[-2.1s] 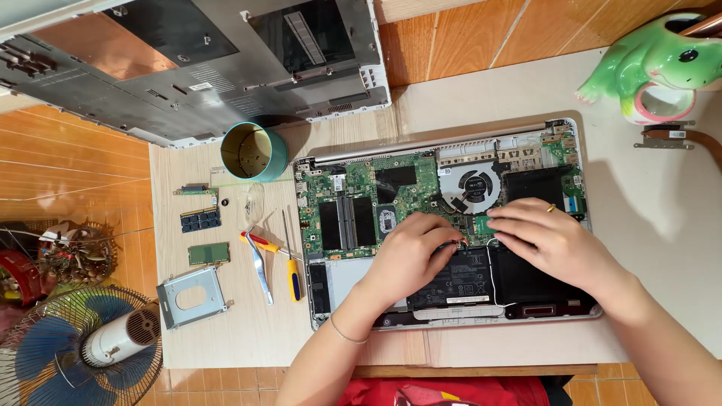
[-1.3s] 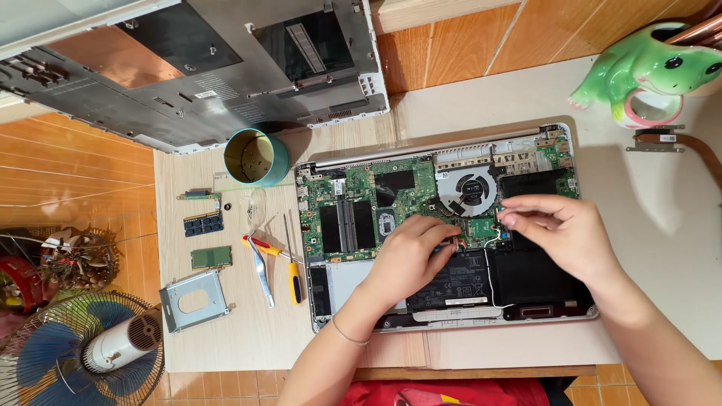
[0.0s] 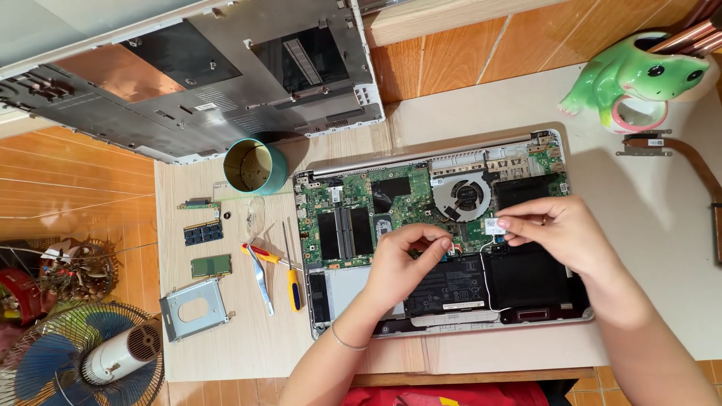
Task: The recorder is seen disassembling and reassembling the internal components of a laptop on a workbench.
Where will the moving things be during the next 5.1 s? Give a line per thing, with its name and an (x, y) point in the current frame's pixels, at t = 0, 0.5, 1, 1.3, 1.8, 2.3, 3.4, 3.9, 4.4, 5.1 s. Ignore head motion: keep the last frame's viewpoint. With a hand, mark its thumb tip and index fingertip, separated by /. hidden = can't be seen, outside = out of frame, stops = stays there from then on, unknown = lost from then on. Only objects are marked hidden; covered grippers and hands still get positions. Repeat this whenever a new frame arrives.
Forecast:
small Wi-Fi card with white label: (494, 226) (478, 228) (475, 229) (475, 230) (476, 231) (476, 231) (473, 230) (474, 231) (473, 226) (468, 224)
left hand: (446, 243)/(447, 238) (445, 241)/(445, 237) (446, 242)/(446, 236) (447, 242)/(446, 236) (447, 242)/(446, 235) (446, 242)/(446, 237) (449, 246)/(449, 236) (453, 248)/(450, 239) (451, 247)/(449, 238) (460, 254)/(468, 227)
right hand: (507, 221)/(499, 214) (484, 227)/(484, 219) (482, 228)/(483, 216) (478, 227)/(482, 218) (479, 247)/(472, 223) (483, 245)/(478, 221) (480, 244)/(479, 222) (483, 244)/(477, 224) (486, 242)/(484, 223) (498, 235)/(496, 222)

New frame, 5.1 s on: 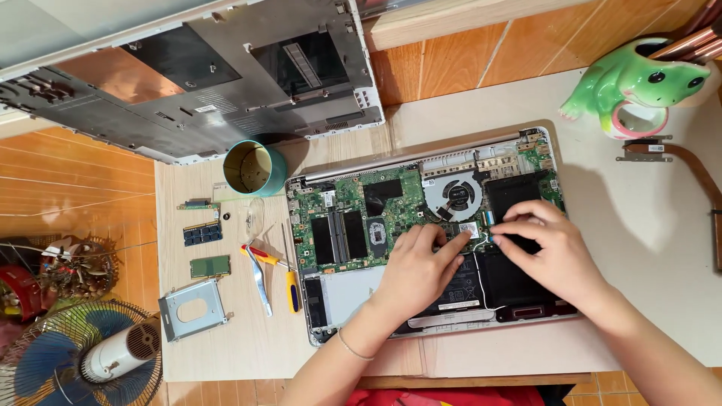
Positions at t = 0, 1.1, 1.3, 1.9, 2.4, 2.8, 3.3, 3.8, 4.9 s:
left hand: (460, 260)/(469, 234) (474, 247)/(473, 225) (471, 246)/(473, 224) (475, 245)/(474, 224) stops

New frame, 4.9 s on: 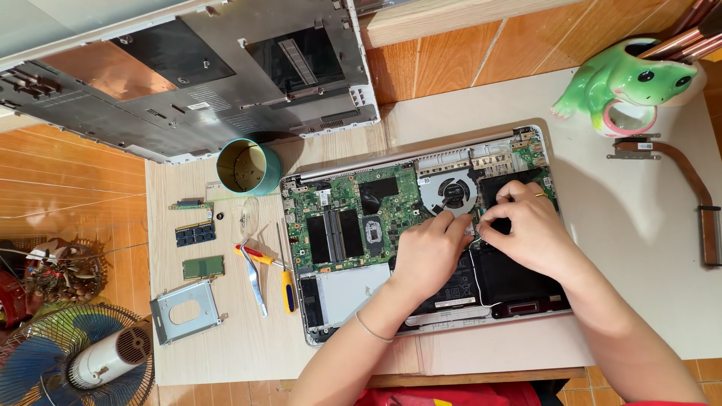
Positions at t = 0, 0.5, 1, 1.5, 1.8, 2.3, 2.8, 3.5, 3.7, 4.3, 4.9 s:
yellow-handled screwdriver: (289, 288) (289, 288) (289, 288) (289, 288) (289, 288) (284, 279) (364, 291) (433, 268) (440, 269) (430, 268) (411, 275)
left hand: (469, 241)/(467, 219) (469, 239)/(468, 218) (470, 237)/(468, 216) (365, 241)/(357, 221) (250, 279)/(248, 277) (287, 284)/(275, 263) (372, 290)/(370, 270) (437, 277)/(436, 262) (442, 278)/(442, 263) (430, 277)/(430, 261) (425, 278)/(432, 252)
right hand: (481, 231)/(485, 222) (482, 231)/(485, 224) (481, 235)/(486, 224) (478, 226)/(482, 217) (478, 227)/(483, 218) (492, 224)/(490, 212) (491, 248)/(487, 239) (492, 243)/(488, 236) (493, 244)/(487, 235) (490, 251)/(487, 238) (488, 242)/(488, 230)

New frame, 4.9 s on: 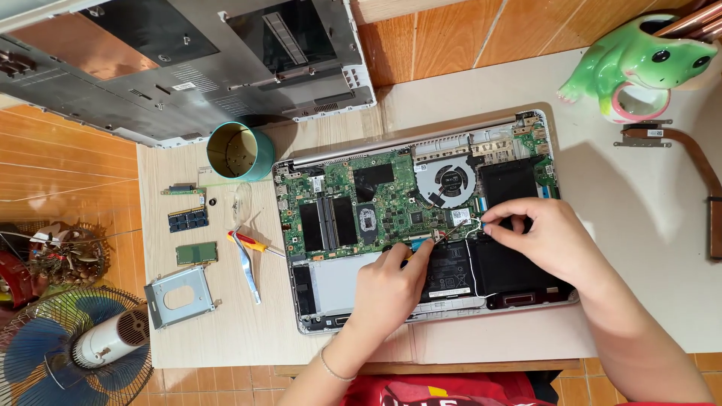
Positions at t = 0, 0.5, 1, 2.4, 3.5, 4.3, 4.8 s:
yellow-handled screwdriver: (406, 263) (405, 263) (406, 261) (407, 261) (262, 310) (258, 283) (250, 253)
red and yellow screwdriver: (249, 241) (249, 241) (249, 241) (249, 241) (249, 241) (249, 241) (226, 238)
left hand: (420, 265)/(428, 239) (421, 263)/(428, 240) (421, 262)/(428, 239) (424, 262)/(431, 238) (271, 302)/(262, 288) (267, 271)/(258, 257) (266, 271)/(255, 254)
right hand: (486, 230)/(486, 218) (490, 223)/(490, 215) (488, 219)/(486, 211) (488, 233)/(489, 223) (561, 228)/(569, 212) (563, 257)/(576, 239) (559, 251)/(574, 233)

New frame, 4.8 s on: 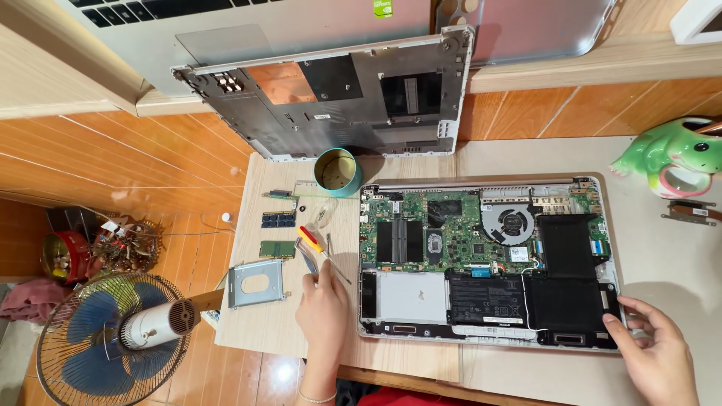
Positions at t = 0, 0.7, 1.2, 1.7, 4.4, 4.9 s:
open laptop with exposed motherboard: (487, 261) (487, 261) (487, 261) (487, 261) (507, 279) (522, 286)
silver laptop bottom cover: (335, 103) (335, 103) (346, 100) (344, 116) hidden hidden
yellow-handled screwdriver: (328, 257) (328, 287) stops
left hand: (334, 278)/(326, 261) (347, 152)/(340, 115) (352, 85)/(350, 50) (329, 94)/(346, 80) (436, 369)/(470, 339) (425, 363)/(465, 334)
right hand: (607, 319)/(622, 306) (619, 315)/(650, 296) (638, 343)/(659, 326) (684, 344)/(691, 331) unknown

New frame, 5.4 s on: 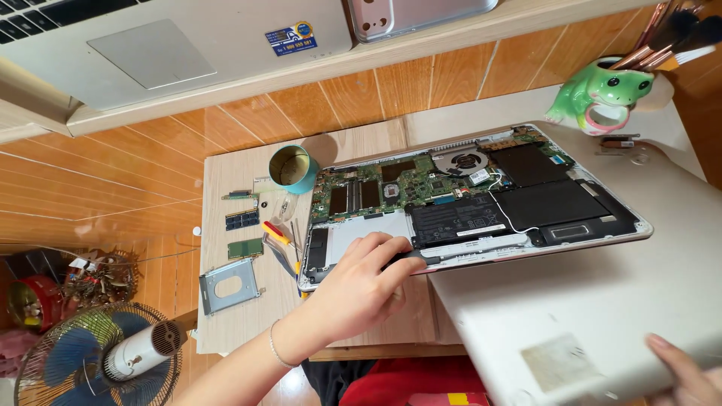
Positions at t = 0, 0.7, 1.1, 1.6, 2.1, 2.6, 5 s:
open laptop with exposed motherboard: (460, 205) (454, 218) (448, 215) (454, 205) (452, 220) (456, 228) (441, 217)
silver laptop bottom cover: (587, 288) (501, 306) (495, 300) (476, 300) (470, 301) (458, 310) hidden
yellow-handled screwdriver: (299, 271) (299, 271) (299, 271) (299, 271) (299, 271) (299, 271) (310, 243)
left hand: (392, 294)/(417, 263) (400, 318)/(425, 292) (408, 310)/(426, 289) (454, 165)/(445, 142) (456, 149)/(460, 137) (456, 151)/(460, 143) (311, 247)/(302, 241)
right hand: (676, 339)/(709, 307) (477, 324)/(447, 316) (475, 327)/(432, 328) (494, 309)/(449, 314) (494, 298)/(447, 308) (486, 301)/(452, 305) (503, 334)/(487, 344)

